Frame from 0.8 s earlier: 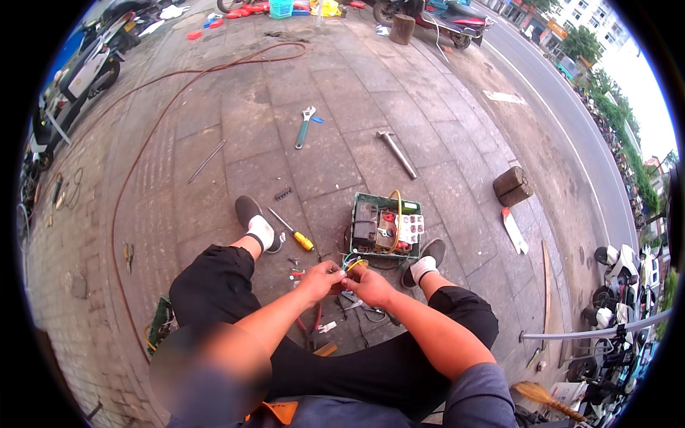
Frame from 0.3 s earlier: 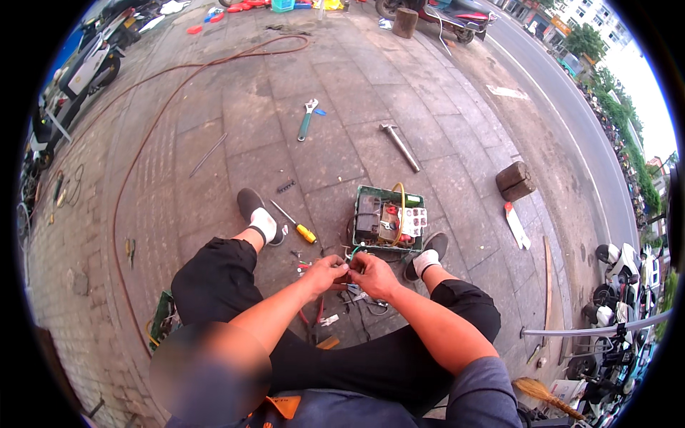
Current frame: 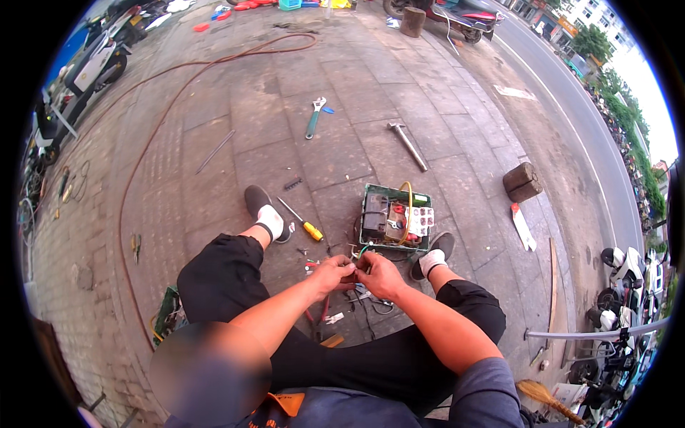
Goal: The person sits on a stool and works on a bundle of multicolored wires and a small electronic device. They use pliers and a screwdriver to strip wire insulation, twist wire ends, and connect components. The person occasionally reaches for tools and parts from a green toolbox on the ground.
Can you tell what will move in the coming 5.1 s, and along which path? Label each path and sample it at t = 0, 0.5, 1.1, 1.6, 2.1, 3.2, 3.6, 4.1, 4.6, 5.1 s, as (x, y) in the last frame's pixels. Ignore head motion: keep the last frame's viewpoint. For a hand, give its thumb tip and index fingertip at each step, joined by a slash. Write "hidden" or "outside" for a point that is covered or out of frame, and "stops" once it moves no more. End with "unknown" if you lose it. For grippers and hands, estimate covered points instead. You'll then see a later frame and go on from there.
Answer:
silver controller box with multicolored wires: (349, 282) (349, 280) (348, 281) (351, 277) (350, 278) (344, 275) (339, 258) (322, 255) stops
small metal wire connector: hidden hidden hidden hidden hidden hidden hidden hidden (358, 242) (352, 269)
left hand: (354, 263)/(354, 267) (353, 263)/(354, 265) (352, 263)/(355, 266) (354, 264)/(355, 266) (356, 263)/(357, 265) (348, 249)/(346, 249) (310, 217)/(311, 219) (298, 233)/(294, 233) (352, 237)/(353, 241) (347, 265)/(347, 271)
right hand: (356, 270)/(363, 269) (356, 272)/(362, 270) (357, 271)/(362, 267) (357, 271)/(363, 267) (359, 272)/(364, 266) (362, 266)/(365, 266) (369, 258)/(370, 256) (355, 279)/(358, 278) (362, 249)/(365, 245) (358, 274)/(363, 270)

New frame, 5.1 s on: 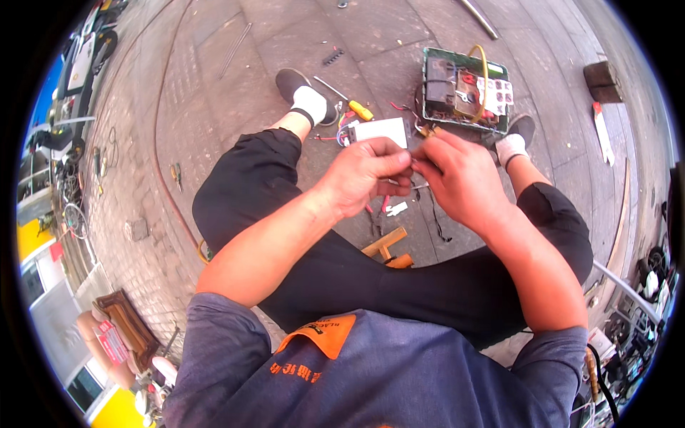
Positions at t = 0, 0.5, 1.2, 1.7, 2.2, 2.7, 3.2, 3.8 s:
small metal wire connector: (412, 158) (417, 155) (422, 143) (417, 143) (406, 133) (407, 132) hidden hidden
left hand: (405, 153)/(407, 160) (411, 152)/(412, 161) (415, 145)/(416, 148) (415, 152)/(413, 148) (400, 140)/(399, 137) (404, 145)/(400, 142) (361, 109)/(368, 109) (229, 249)/(234, 249)
right hand: (421, 166)/(429, 161) (423, 160)/(427, 153) (427, 145)/(433, 153) (423, 137)/(421, 154) (413, 138)/(416, 147) (415, 142)/(413, 150) (427, 136)/(429, 146) (428, 157)/(437, 171)

